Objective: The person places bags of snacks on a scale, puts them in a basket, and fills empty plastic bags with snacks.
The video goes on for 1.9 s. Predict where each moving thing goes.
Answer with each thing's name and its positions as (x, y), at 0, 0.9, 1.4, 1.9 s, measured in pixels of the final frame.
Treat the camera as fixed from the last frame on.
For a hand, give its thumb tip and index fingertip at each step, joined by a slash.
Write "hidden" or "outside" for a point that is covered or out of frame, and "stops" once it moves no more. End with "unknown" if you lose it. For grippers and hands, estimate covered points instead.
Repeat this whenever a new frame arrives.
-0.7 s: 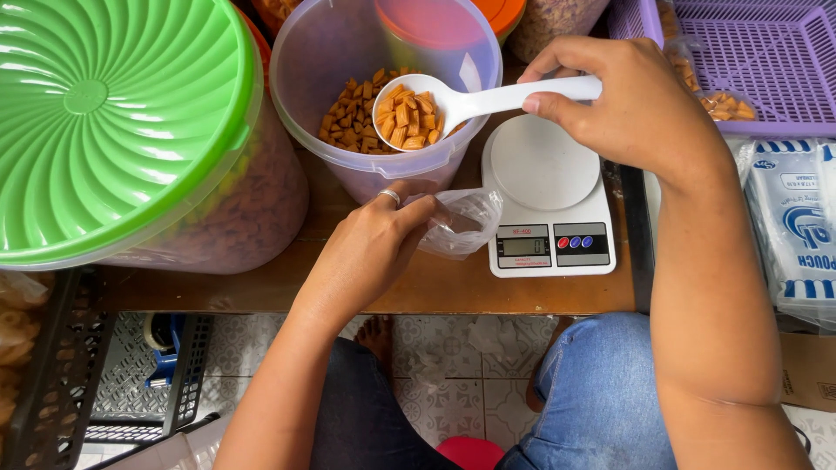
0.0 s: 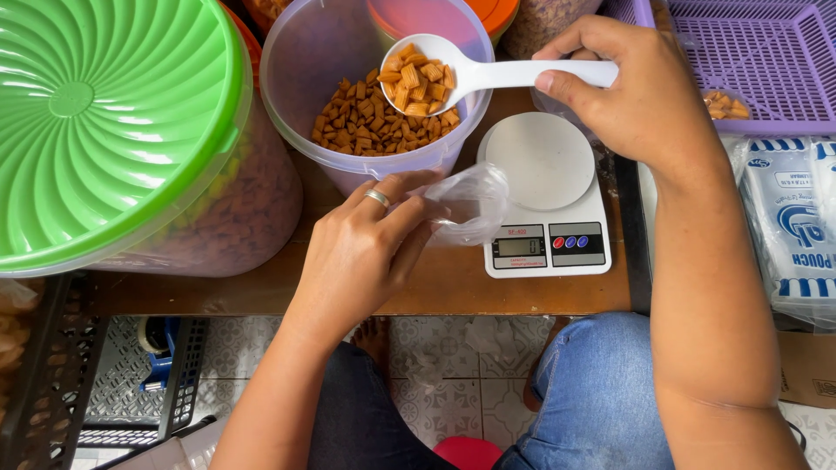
white plastic scoop: (473, 76) (495, 130) (500, 143) (503, 138)
small clear plastic bag: (464, 206) (426, 256) (438, 268) (439, 258)
scoopful of orange snack pieces: (417, 81) (429, 148) (431, 162) (434, 149)
left hand: (429, 219)/(432, 213) (387, 187)/(384, 183) (387, 191)/(388, 196) (440, 247)/(450, 187)
right hand: (543, 81)/(543, 64) (577, 125)/(574, 95) (584, 133)/(575, 106) (575, 132)/(576, 108)

